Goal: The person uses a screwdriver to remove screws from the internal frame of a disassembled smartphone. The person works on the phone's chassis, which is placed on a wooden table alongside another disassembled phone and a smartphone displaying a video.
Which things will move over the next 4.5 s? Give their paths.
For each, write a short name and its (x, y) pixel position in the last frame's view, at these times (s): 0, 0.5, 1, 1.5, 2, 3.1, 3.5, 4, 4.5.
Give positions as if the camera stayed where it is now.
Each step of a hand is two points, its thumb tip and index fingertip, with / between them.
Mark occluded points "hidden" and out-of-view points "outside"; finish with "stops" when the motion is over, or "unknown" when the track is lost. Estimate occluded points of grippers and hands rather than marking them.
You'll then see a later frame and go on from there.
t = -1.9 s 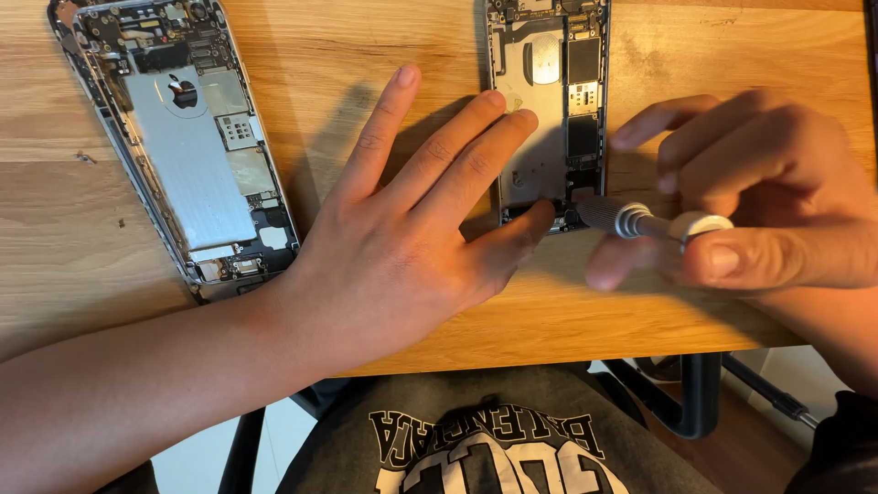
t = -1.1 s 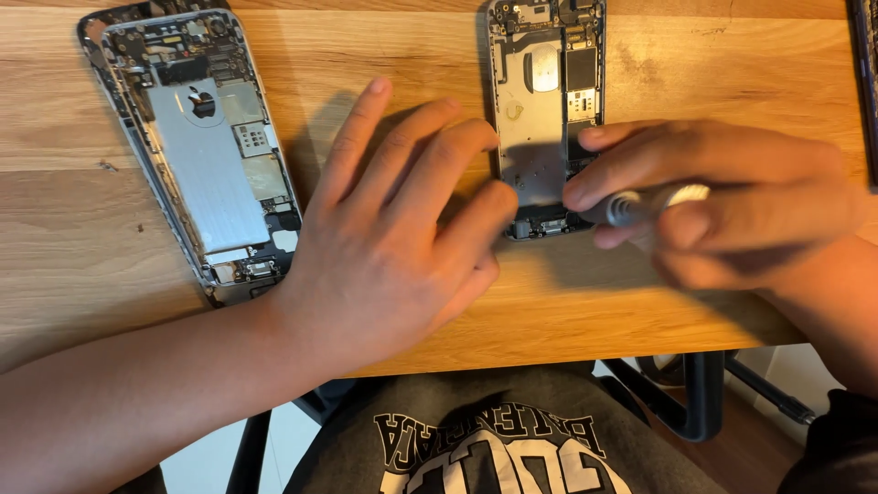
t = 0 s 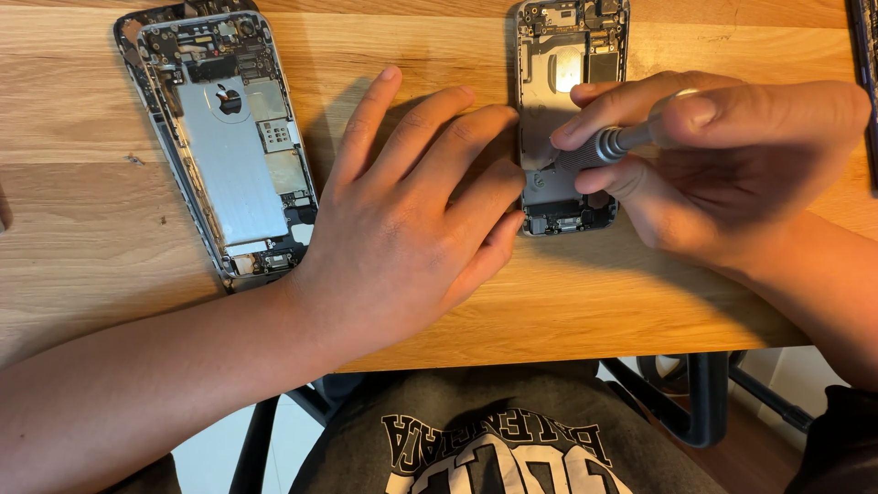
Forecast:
silver precision screwdriver: (613, 143) (637, 184) (638, 184) (634, 185) (605, 197) (707, 106) (692, 133) (680, 138) (676, 149)
left hand: (513, 202)/(510, 174) (531, 198)/(509, 193) (536, 196)/(517, 204) (538, 197)/(517, 204) (510, 243)/(504, 191) (514, 230)/(514, 210) stops
right hand: (620, 166)/(672, 99) (645, 222)/(738, 170) (629, 225)/(753, 157) (634, 225)/(731, 155) (616, 233)/(665, 182) (669, 130)/(809, 45) (669, 162)/(780, 95) (661, 167)/(760, 102) (662, 189)/(747, 124)

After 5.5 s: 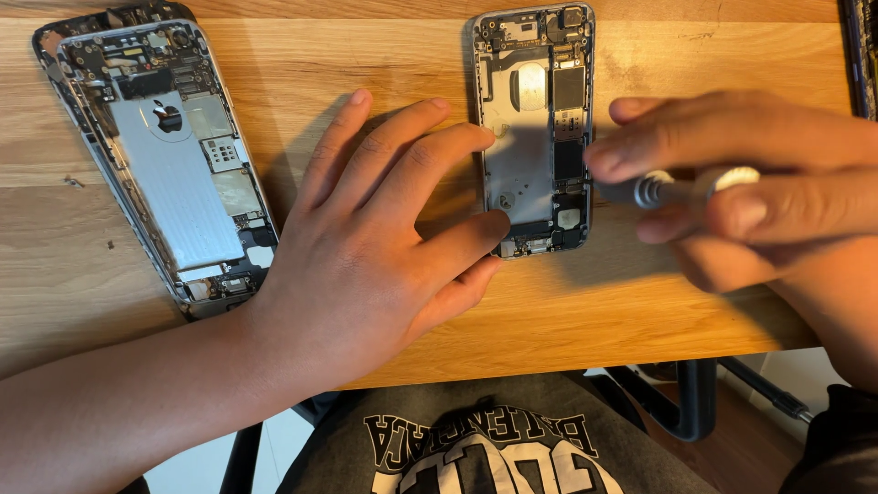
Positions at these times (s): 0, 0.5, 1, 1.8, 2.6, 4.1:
silver precision screwdriver: (654, 189) (650, 214) (650, 208) (657, 191) (644, 198) (740, 22)
small open phone chassis: (534, 132) (536, 131) (533, 132) (535, 134) (536, 131) (551, 168)
left hand: (492, 245)/(484, 234) (497, 247)/(484, 227) (499, 251)/(481, 229) (498, 251)/(490, 228) (497, 245)/(489, 229) (504, 271)/(496, 262)
right hand: (676, 243)/(699, 215) (723, 277)/(745, 261) (679, 273)/(652, 195) (666, 258)/(712, 191) (703, 240)/(684, 233) (703, 18)/outside

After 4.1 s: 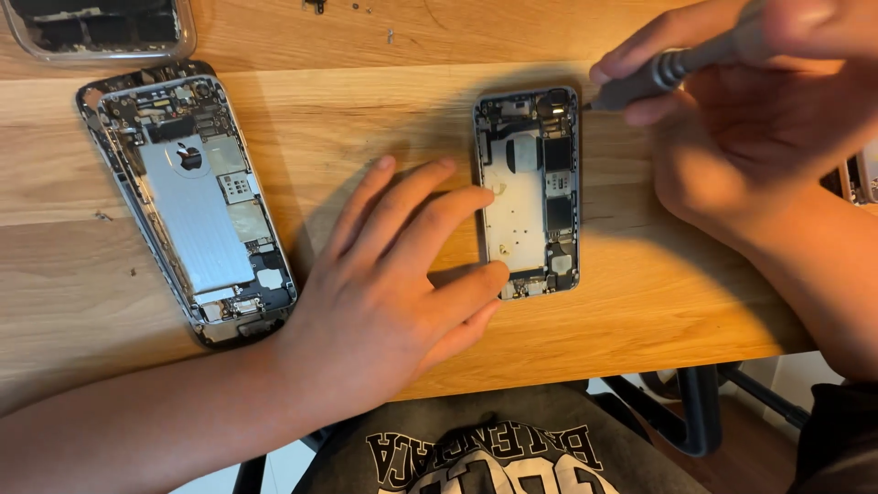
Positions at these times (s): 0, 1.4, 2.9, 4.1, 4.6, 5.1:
silver precision screwdriver: (671, 69) (632, 95) (639, 100) (660, 114) (559, 178) (611, 199)
small open phone chassis: (528, 192) (527, 193) (531, 191) (520, 177) (515, 168) (510, 166)
left hand: (492, 286)/(483, 278) (486, 276)/(478, 279) (491, 275)/(481, 279) (487, 281)/(481, 263) (479, 267)/(478, 250) (494, 263)/(485, 247)
right hand: (647, 63)/(764, 16) (631, 123)/(710, 60) (624, 148)/(710, 71) (639, 113)/(732, 50) (563, 192)/(604, 141) (582, 220)/(693, 131)

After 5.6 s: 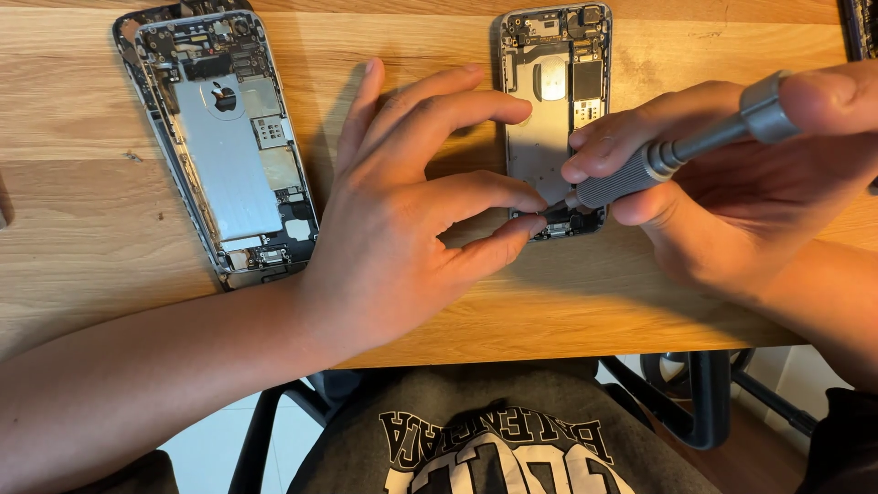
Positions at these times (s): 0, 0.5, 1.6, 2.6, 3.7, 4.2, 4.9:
silver precision screwdriver: (663, 158) (664, 159) (657, 195) (661, 197) (665, 195) (662, 194) (728, 150)
right hand: (624, 184)/(638, 153) (626, 186)/(690, 104) (627, 225)/(668, 168) (640, 225)/(791, 160) (649, 220)/(813, 157) (650, 220)/(808, 162) (703, 152)/(818, 113)

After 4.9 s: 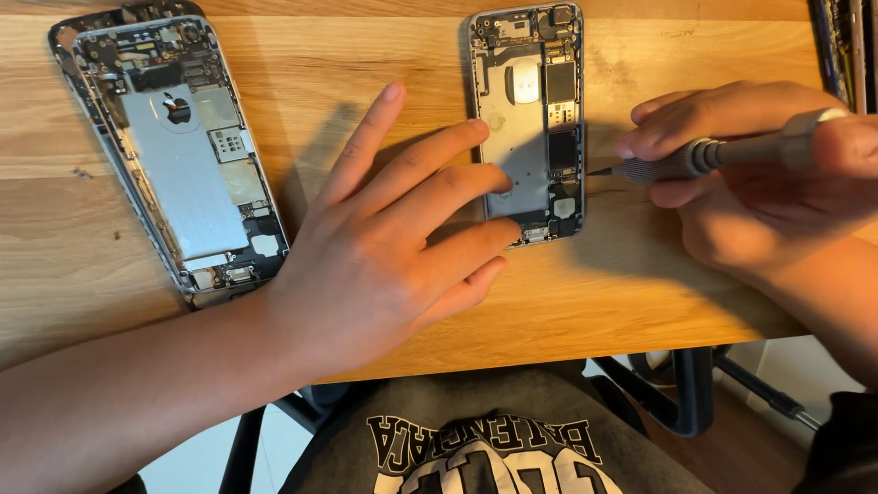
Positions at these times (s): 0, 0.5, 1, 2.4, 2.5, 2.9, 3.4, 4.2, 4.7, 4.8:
silver precision screwdriver: (704, 156) (674, 151) (663, 153) (660, 174) (650, 178) (660, 173) (665, 172) (632, 239) (698, 153) (680, 85)
small open phone chassis: (528, 125) (531, 124) (532, 125) (535, 126) (534, 127) (534, 125) (534, 127) (530, 131) (539, 146) (540, 151)
left hand: (504, 238)/(503, 236) (498, 233)/(498, 237) (496, 227)/(498, 236) (492, 233)/(500, 243) (493, 233)/(497, 244) (489, 231)/(490, 244) (489, 229)/(492, 243) (495, 236)/(488, 227) (496, 256)/(500, 241) (494, 250)/(493, 244)
right hand: (680, 156)/(792, 123) (669, 148)/(771, 116) (653, 159)/(755, 124) (635, 230)/(732, 177) (686, 203)/(635, 188) (637, 178)/(714, 165) (642, 165)/(752, 163) (707, 261)/(602, 223) (653, 160)/(838, 154) (643, 100)/(820, 33)

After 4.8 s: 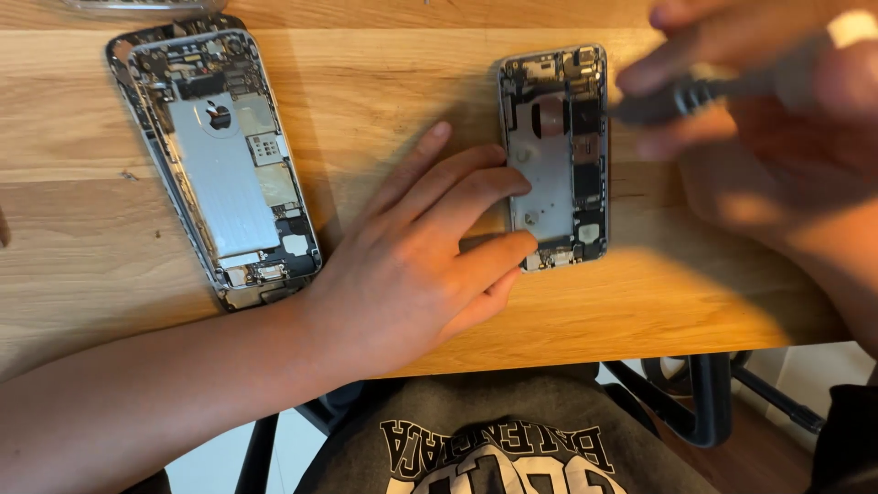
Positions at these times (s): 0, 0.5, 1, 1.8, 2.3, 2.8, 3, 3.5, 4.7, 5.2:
silver precision screwdriver: (693, 95) (590, 25) (579, 32) (566, 69) (574, 44) (586, 41) (599, 32) (635, 191) (635, 213) (627, 214)
small open phone chassis: (556, 156) (559, 176) (557, 177) (555, 176) (557, 176) (557, 176) (558, 177) (555, 172) (546, 147) (546, 148)
left hand: (510, 252)/(510, 246) (511, 264)/(505, 259) (511, 257)/(502, 257) (510, 257)/(502, 255) (512, 260)/(507, 255) (510, 255)/(503, 255) (510, 259)/(505, 255) (504, 267)/(511, 253) (534, 251)/(534, 233) (534, 248)/(525, 245)
right hand: (657, 108)/(825, 48) (575, 53)/outside (570, 54)/outside (579, 47)/(597, 36) (554, 74)/outside (574, 65)/(646, 7) (591, 54)/outside (640, 229)/(704, 167) (620, 247)/(744, 175) (607, 256)/(727, 181)

